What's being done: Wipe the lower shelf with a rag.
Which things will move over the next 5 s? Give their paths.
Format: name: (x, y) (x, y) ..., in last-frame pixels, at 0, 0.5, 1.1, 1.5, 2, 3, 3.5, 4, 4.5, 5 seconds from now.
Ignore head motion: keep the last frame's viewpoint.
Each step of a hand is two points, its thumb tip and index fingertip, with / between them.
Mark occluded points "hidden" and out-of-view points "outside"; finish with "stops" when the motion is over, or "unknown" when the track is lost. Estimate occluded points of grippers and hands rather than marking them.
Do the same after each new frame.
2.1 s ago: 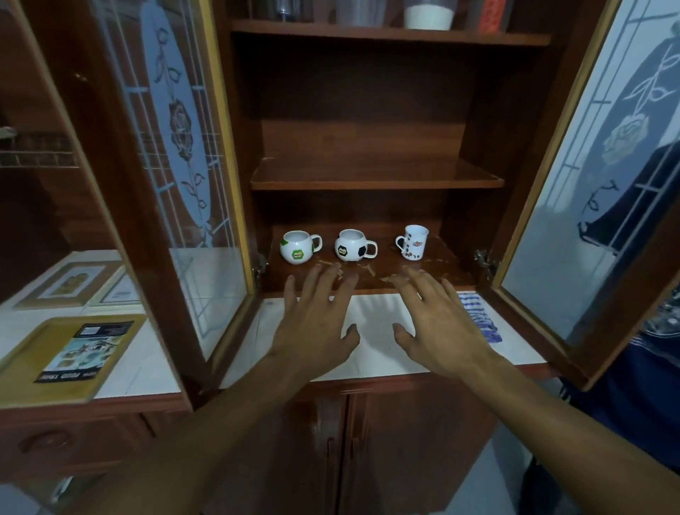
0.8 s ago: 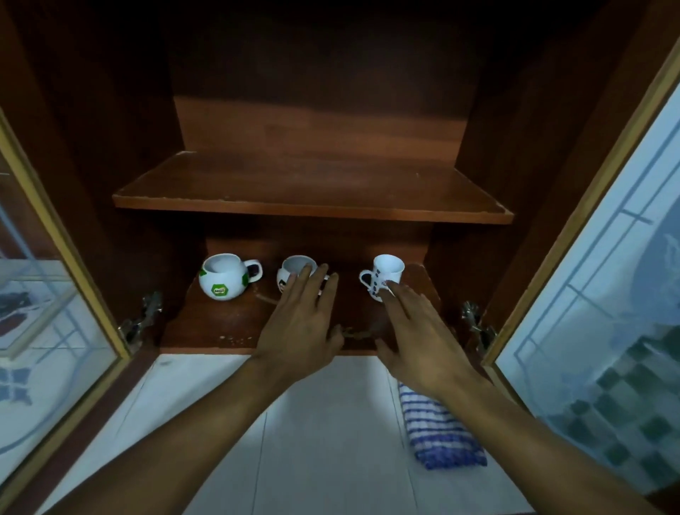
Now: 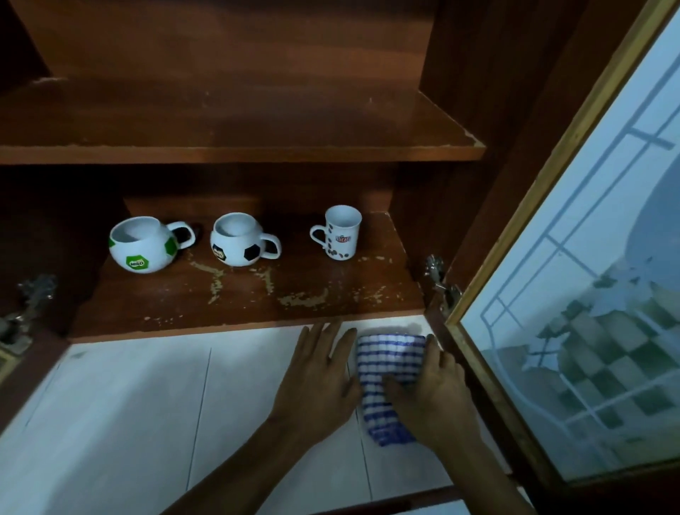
blue and white checked rag: (387, 380) (381, 374) (357, 287) (328, 181) (310, 58) (278, 57) (196, 62) (176, 52) (115, 31) (4, 36)
left hand: (359, 376)/(347, 336) (340, 353)/(337, 312) (281, 258)/(274, 209) (263, 214)/(253, 156) (249, 144)/(228, 120) (177, 114)/(170, 122) (162, 126)/(160, 135) (54, 128)/(54, 138) (20, 147)/(21, 145) (6, 166)/(5, 152)
right hand: (385, 369)/(429, 328) (382, 347)/(385, 332) (361, 260)/(360, 238) (341, 163)/(339, 143) (313, 58)/(310, 46) (286, 57)/(303, 74) (225, 92)/(243, 103) (186, 68)/(213, 79) (100, 16)/(122, 32) outside

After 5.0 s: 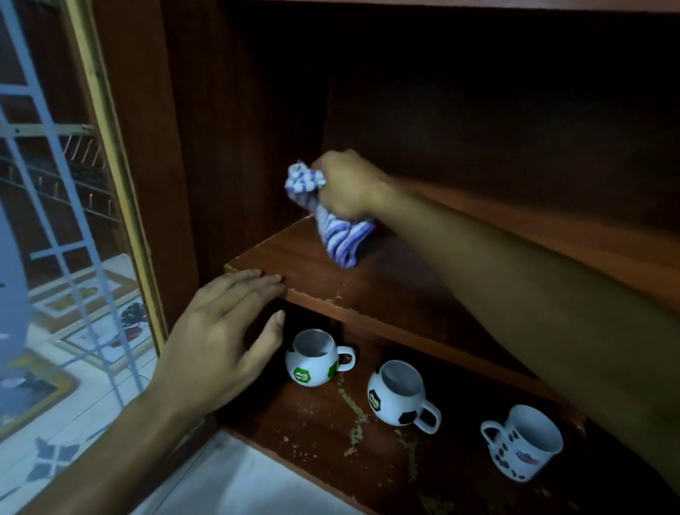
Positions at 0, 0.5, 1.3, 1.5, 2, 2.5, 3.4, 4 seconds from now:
blue and white checked rag: (329, 221) (284, 239) (445, 257) (415, 289) (537, 288) (673, 322) (652, 338) (543, 271)
left hand: (282, 311)/(281, 290) (281, 319)/(279, 290) (327, 298)/(317, 265) (324, 298)/(316, 275) (387, 314)/(376, 280) (495, 311)/(473, 311) (468, 305)/(472, 285) (400, 290)/(393, 269)
right hand: (312, 192)/(318, 201) (304, 238)/(278, 235) (462, 250)/(435, 237) (440, 293)/(414, 268) (543, 281)/(530, 286) (674, 279)/(679, 299) (634, 302)/(630, 316) (530, 266)/(538, 284)

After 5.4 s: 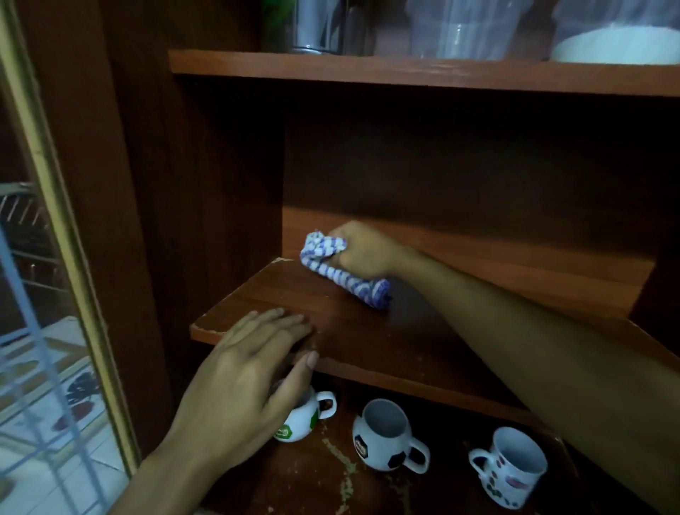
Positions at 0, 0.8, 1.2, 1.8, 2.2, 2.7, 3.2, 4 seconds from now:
blue and white checked rag: (338, 273) (277, 275) (373, 320) (478, 323) (588, 332) (635, 380) (648, 399) (616, 316)
right hand: (329, 259)/(339, 265) (290, 277)/(275, 281) (387, 322)/(362, 324) (498, 328)/(470, 329) (570, 313)/(566, 306) (612, 349)/(622, 365) (647, 373)/(630, 380) (590, 277)/(598, 286)

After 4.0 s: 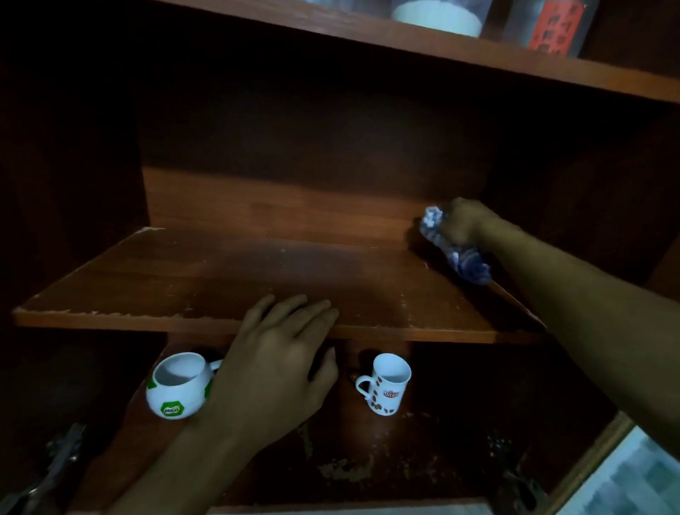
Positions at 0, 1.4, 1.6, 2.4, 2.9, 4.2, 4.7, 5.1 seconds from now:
blue and white checked rag: (450, 251) (262, 268) (305, 301) (413, 289) (455, 297) (266, 246) (198, 228) (126, 252)
left hand: (329, 351)/(330, 315) (189, 342)/(198, 299) (180, 345)/(197, 299) (319, 330)/(307, 308) (312, 316)/(305, 312) (153, 297)/(147, 290) (144, 310)/(140, 299) (114, 315)/(120, 312)
right hand: (433, 221)/(440, 229) (254, 264)/(243, 265) (287, 301)/(275, 301) (426, 275)/(382, 272) (471, 307)/(458, 309) (260, 223)/(259, 235) (194, 214)/(191, 226) (155, 250)/(135, 261)

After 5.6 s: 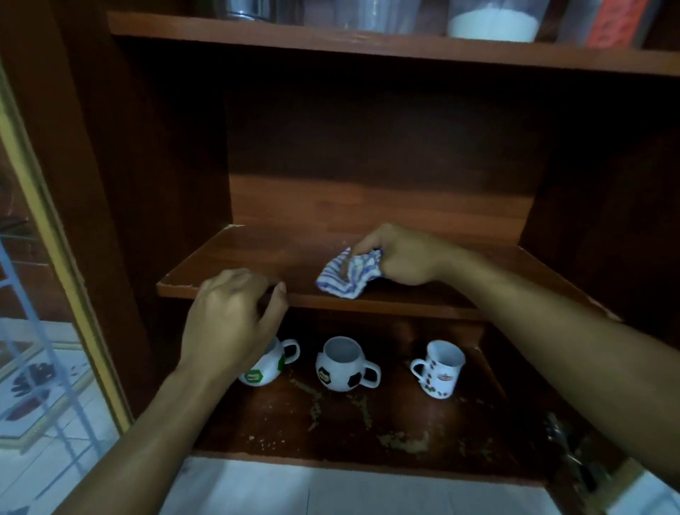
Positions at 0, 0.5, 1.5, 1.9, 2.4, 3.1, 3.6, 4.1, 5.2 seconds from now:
blue and white checked rag: (351, 272) (525, 287) (579, 320) (589, 405) outside outside outside stops
left hand: (278, 287)/(273, 289) (366, 288)/(350, 289) (388, 302)/(376, 281) (414, 340)/(399, 312) (439, 468)/(412, 402) (409, 482)/(392, 411) (412, 492)/(388, 421) (391, 514)/(369, 427) outside
right hand: (362, 273)/(348, 275) (544, 287)/(522, 298) (553, 295)/(535, 280) (579, 331)/(542, 335) (517, 479)/(511, 491) outside/(509, 480) (488, 506)/(483, 439) outside/(439, 423) outside

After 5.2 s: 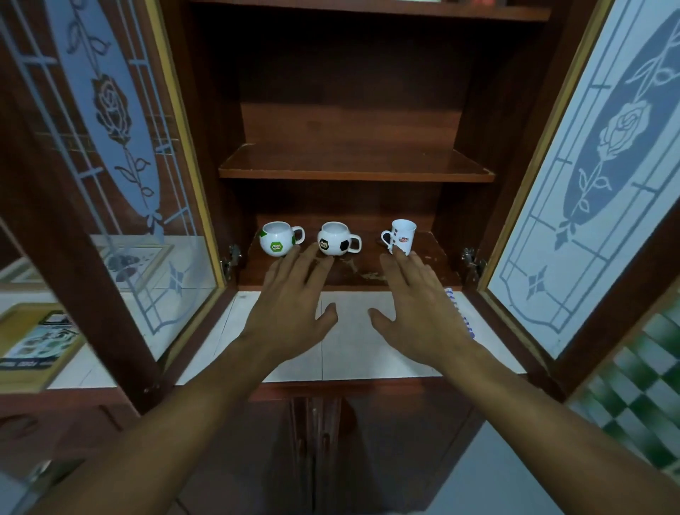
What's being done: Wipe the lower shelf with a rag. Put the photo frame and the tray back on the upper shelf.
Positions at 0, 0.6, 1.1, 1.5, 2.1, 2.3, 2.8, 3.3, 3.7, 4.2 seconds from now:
left hand: (331, 307)/(323, 262) (267, 349)/(269, 288) (191, 430)/(204, 334) (17, 502)/(59, 386) outside outside outside outside outside outside
right hand: (366, 305)/(384, 250) (306, 353)/(335, 282) (243, 432)/(275, 332) (108, 502)/(152, 376) outside outside outside outside outside (11, 289)/(45, 255)

